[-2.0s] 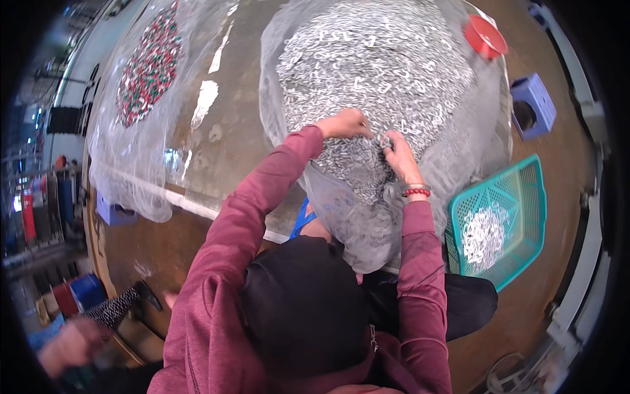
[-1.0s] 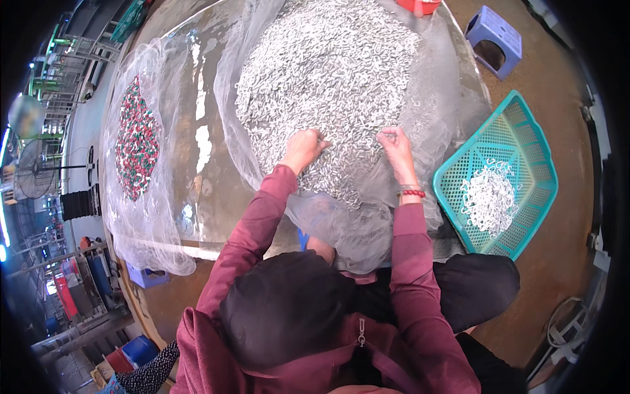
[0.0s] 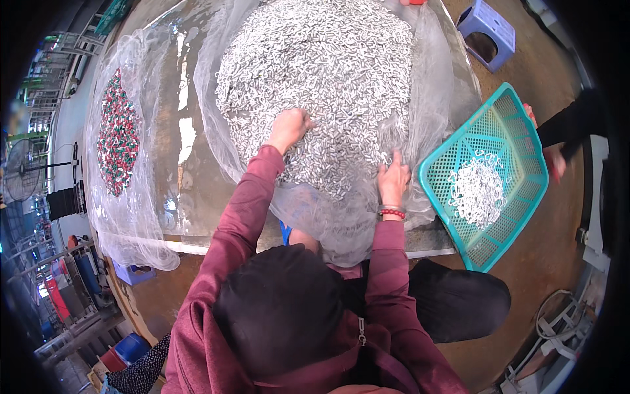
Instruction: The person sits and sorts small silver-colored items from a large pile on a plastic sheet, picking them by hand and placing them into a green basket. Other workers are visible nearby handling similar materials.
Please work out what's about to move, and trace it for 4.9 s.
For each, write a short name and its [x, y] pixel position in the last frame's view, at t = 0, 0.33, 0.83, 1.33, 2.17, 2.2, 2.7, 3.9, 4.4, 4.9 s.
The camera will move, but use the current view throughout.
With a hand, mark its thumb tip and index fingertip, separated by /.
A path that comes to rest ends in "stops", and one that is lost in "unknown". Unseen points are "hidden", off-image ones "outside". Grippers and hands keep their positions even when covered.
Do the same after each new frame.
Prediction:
bunch of silver metal hooks: hidden [286, 113] [303, 118] [319, 123] [352, 121] [354, 121] [378, 121] [358, 119] [362, 118] [374, 118]
left hand: [315, 121]/[307, 122] [284, 93]/[284, 107] [349, 148]/[347, 146] [324, 105]/[319, 117] [392, 230]/[393, 227] [392, 234]/[395, 231] [338, 161]/[342, 151] [299, 119]/[296, 112] [294, 128]/[284, 126] [299, 112]/[299, 119]
right hand: [384, 165]/[400, 154] [387, 153]/[390, 160] [446, 138]/[451, 134] [376, 112]/[372, 112] [582, 275]/[585, 276] [589, 292]/[588, 297] [378, 90]/[374, 102] [359, 111]/[351, 114] [356, 100]/[348, 103] [343, 116]/[346, 121]

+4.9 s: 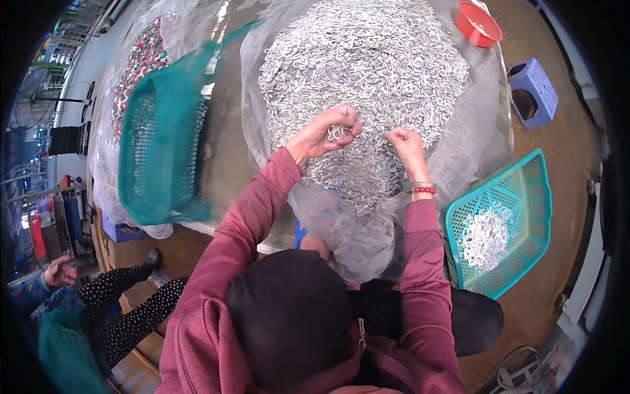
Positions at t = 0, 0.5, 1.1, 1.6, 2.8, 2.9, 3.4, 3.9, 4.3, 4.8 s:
bunch of silver metal hooks: [420, 147] [430, 151] [506, 197] hidden hidden hidden hidden hidden hidden hidden
left hand: [356, 120]/[353, 127] [367, 129]/[365, 126] [384, 86]/[383, 71] [362, 153]/[372, 147] [349, 130]/[356, 111] [345, 129]/[351, 113] [338, 141]/[343, 135] [317, 104]/[327, 110] [328, 139]/[320, 133] [327, 129]/[324, 130]
right hand: [387, 134]/[388, 139] [442, 140]/[431, 131] [516, 187]/[511, 179] [488, 163]/[496, 152] [363, 150]/[362, 147] [370, 146]/[369, 142] [367, 145]/[366, 133] [378, 144]/[376, 125] [367, 146]/[362, 141] [377, 136]/[373, 131]

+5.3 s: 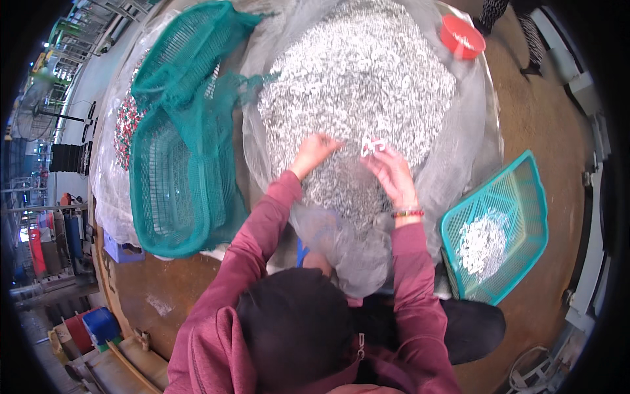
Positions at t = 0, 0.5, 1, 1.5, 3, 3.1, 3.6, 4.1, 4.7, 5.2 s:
bunch of silver metal hooks: [372, 147] [370, 159] [465, 177] hidden hidden hidden hidden hidden hidden hidden
bunch of silver metal hooks: hidden hidden hidden hidden hidden hidden [376, 151] [382, 167] [375, 161] [343, 169]
left hand: [335, 145]/[327, 147] [347, 147]/[341, 140] [356, 125]/[359, 116] [358, 150]/[359, 149] [334, 153]/[332, 147] [337, 153]/[334, 149] [316, 131]/[320, 133] [353, 149]/[347, 144] [345, 150]/[343, 146] [281, 176]/[279, 165]
right hand: [380, 157]/[375, 143] [378, 156]/[374, 151] [480, 183]/[475, 166] [504, 210]/[516, 201] [371, 149]/[381, 125] [368, 150]/[374, 130] [376, 159]/[373, 137] [381, 152]/[373, 148] [375, 144]/[367, 139] [342, 176]/[333, 163]

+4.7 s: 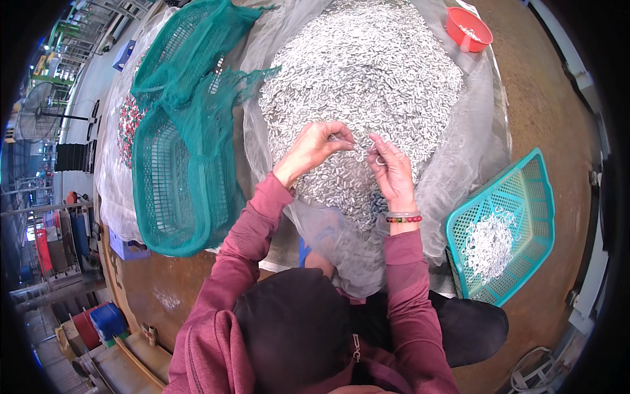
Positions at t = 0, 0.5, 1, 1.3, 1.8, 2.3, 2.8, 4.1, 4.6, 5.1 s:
bunch of silver metal hooks: [379, 159] [345, 167] [361, 164] [369, 164] [381, 164] hidden hidden hidden [360, 164] [369, 157]
left hand: [347, 148]/[345, 143] [282, 174]/[280, 163] [340, 161]/[349, 152] [341, 173]/[346, 169] [298, 155]/[303, 158] [319, 147]/[314, 146] [314, 145]/[314, 143] [326, 136]/[326, 137] [350, 141]/[349, 138] [353, 151]/[349, 144]
right hand: [379, 141]/[370, 135] [344, 174]/[335, 160] [363, 159]/[360, 158] [357, 170]/[354, 165] [385, 146]/[374, 140] [361, 157]/[370, 155] [386, 153]/[385, 161] [366, 164]/[371, 161] [364, 148]/[354, 149] [369, 148]/[365, 141]

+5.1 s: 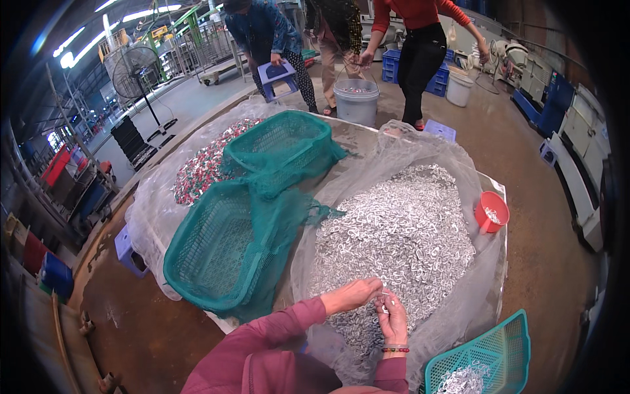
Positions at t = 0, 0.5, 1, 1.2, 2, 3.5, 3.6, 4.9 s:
bunch of silver metal hooks: [384, 304] [405, 308] [407, 312] [408, 313] [412, 318] hidden hidden hidden
left hand: [377, 296]/[376, 290] [356, 268]/[359, 275] [376, 296]/[370, 292] [361, 308]/[356, 299] [373, 273]/[375, 271] [390, 320]/[403, 313] [395, 315]/[409, 308] [362, 281]/[364, 277]
right hand: [387, 298]/[386, 292] [418, 294]/[413, 298] [389, 306]/[390, 310] [375, 320]/[383, 322] [418, 304]/[414, 306] [399, 307]/[393, 300] [404, 308]/[399, 301] [384, 291]/[382, 290]

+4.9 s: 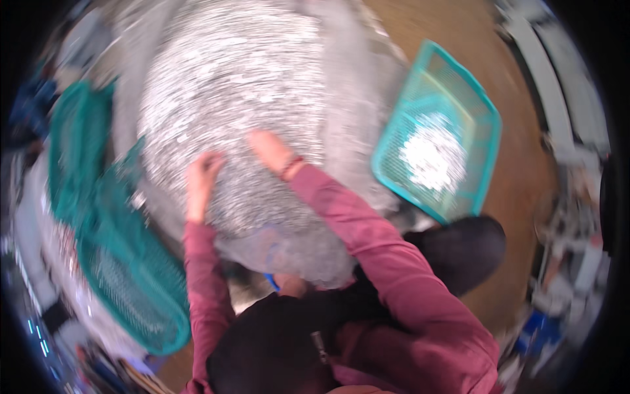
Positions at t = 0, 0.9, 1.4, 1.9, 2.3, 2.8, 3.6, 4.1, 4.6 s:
silver metal hook: hidden [274, 178] [264, 177] [250, 177] hidden hidden hidden hidden hidden
left hand: [223, 163]/[221, 156] [239, 171]/[237, 157] [245, 178]/[241, 168] [228, 170]/[232, 165] [243, 174]/[242, 171] [216, 172]/[221, 169] [225, 142]/[225, 164] [228, 148]/[227, 137] [232, 139]/[228, 139]
right hand: [257, 141]/[254, 141] [276, 167]/[265, 158] [279, 147]/[253, 155] [264, 167]/[256, 167] [261, 174]/[257, 166] [288, 172]/[270, 157] [280, 159]/[282, 153] [285, 153]/[283, 149] [248, 150]/[264, 163]

